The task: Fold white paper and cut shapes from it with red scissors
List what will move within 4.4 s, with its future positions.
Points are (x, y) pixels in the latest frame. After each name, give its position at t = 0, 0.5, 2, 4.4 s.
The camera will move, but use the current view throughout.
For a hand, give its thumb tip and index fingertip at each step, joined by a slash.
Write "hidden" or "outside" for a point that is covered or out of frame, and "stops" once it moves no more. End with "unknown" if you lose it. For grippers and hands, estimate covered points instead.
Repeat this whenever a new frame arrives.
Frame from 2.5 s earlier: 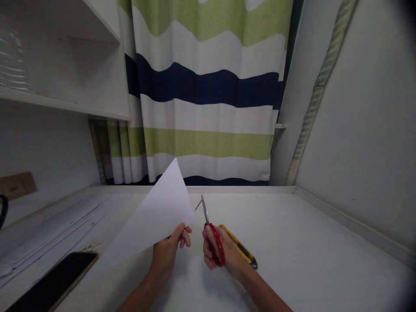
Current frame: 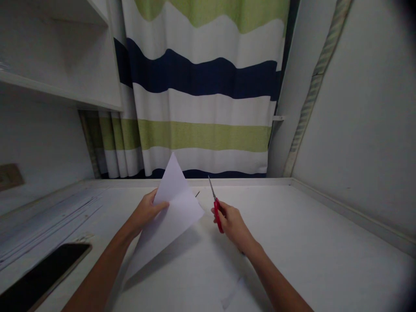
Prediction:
white triangular paper: (170, 217) (172, 211) (170, 209) (196, 240)
left hand: (170, 201)/(171, 191) (172, 201)/(173, 196) (169, 200)/(170, 196) (196, 233)/(201, 233)
right hand: (215, 209)/(211, 209) (207, 217)/(213, 212) (211, 216)/(211, 207) unknown

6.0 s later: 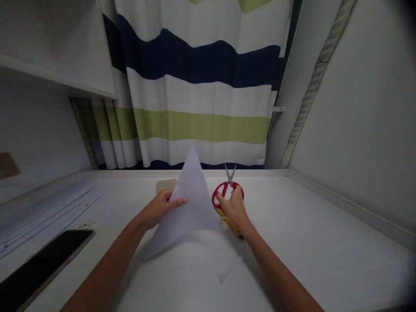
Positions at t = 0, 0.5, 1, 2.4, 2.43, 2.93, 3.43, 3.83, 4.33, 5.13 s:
white triangular paper: (186, 208) (164, 203) (167, 204) (175, 215) (174, 215) (175, 216) (177, 220) (176, 222) stops
red-handled scissors: (229, 186) (222, 210) (218, 217) (219, 209) (219, 209) (218, 209) (219, 209) (219, 208) (217, 207) (215, 208)
left hand: (188, 202)/(192, 198) (166, 194)/(169, 190) (167, 196)/(170, 193) (181, 199)/(180, 200) (181, 199)/(180, 200) (183, 200)/(181, 201) stops
right hand: (218, 193)/(229, 185) (237, 205)/(216, 225) (225, 206)/(213, 232) (221, 198)/(215, 218) (221, 198)/(215, 218) (220, 199)/(216, 218) (220, 199)/(217, 220) (221, 200)/(216, 217) (216, 199)/(213, 218) (214, 201)/(213, 215)

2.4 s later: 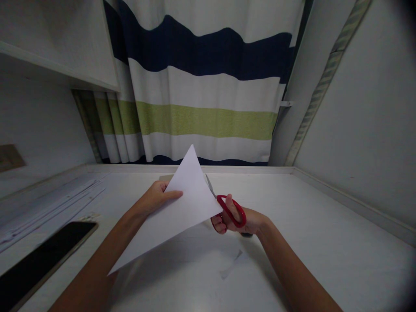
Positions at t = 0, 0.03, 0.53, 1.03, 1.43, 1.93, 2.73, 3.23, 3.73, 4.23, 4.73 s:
white triangular paper: (177, 210) (177, 210) (177, 210) (180, 214) (178, 217) (177, 219) stops
right hand: (225, 194)/(218, 214) (225, 194)/(218, 214) (223, 194)/(219, 214) (224, 195)/(220, 216) (225, 196)/(219, 213) (220, 195)/(216, 214) (217, 197)/(216, 211) (217, 197)/(214, 210) (218, 197)/(215, 216) (217, 197)/(215, 221) (216, 199)/(217, 223)

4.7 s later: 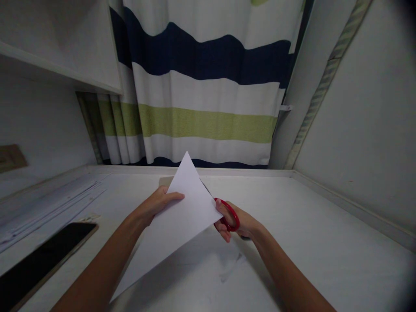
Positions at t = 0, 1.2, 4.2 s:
white triangular paper: (176, 222) (173, 211) (184, 216)
red-handled scissors: (219, 203) (219, 194) hidden
left hand: (185, 196)/(184, 200) (177, 191)/(180, 182) (188, 194)/(190, 195)
right hand: (217, 202)/(217, 225) (213, 200)/(218, 195) unknown

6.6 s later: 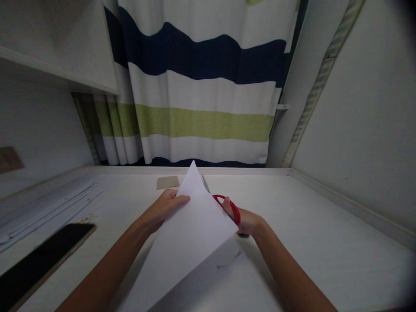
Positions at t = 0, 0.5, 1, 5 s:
left hand: (191, 199)/(193, 205) (191, 195)/(191, 205) (191, 195)/(192, 206) (186, 192)/(190, 180)
right hand: (220, 196)/(203, 209) (218, 195)/(200, 211) (218, 196)/(202, 208) (209, 206)/(199, 218)

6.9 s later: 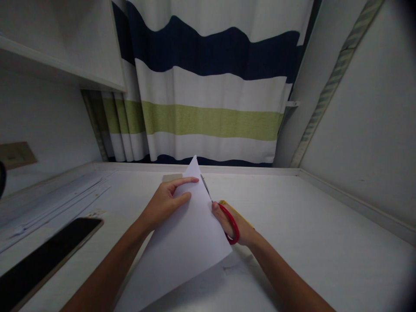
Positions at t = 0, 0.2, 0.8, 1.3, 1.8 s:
white triangular paper: (183, 244) (183, 243) (182, 243) (173, 233) (177, 238)
red-handled scissors: (219, 207) (219, 207) (217, 207) (217, 204) (222, 197)
left hand: (192, 193)/(198, 180) (192, 193)/(198, 180) (192, 193)/(198, 181) (182, 188)/(187, 175) (188, 192)/(194, 183)
right hand: (213, 207)/(212, 226) (211, 208)/(212, 227) (210, 210)/(213, 226) (211, 203)/(209, 216) (212, 200)/(212, 189)

